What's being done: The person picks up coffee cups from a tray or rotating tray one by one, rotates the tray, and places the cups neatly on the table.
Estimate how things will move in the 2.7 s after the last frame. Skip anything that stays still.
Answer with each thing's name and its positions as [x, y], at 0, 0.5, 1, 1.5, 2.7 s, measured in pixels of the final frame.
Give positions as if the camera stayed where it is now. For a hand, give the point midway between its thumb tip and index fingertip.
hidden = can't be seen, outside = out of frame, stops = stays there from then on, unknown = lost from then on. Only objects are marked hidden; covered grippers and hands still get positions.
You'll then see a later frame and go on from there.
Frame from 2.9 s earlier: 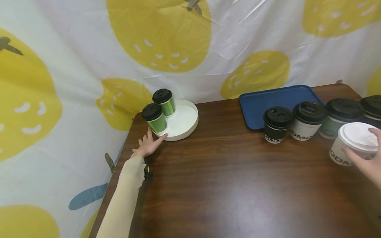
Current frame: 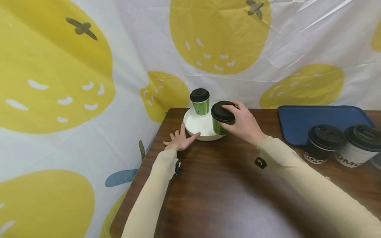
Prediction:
green coffee cup with black lid: [223, 118] [261, 144] [313, 166] [357, 169] [374, 172]
right hand: [217, 116] [253, 140] [304, 162] [343, 163] [359, 161]

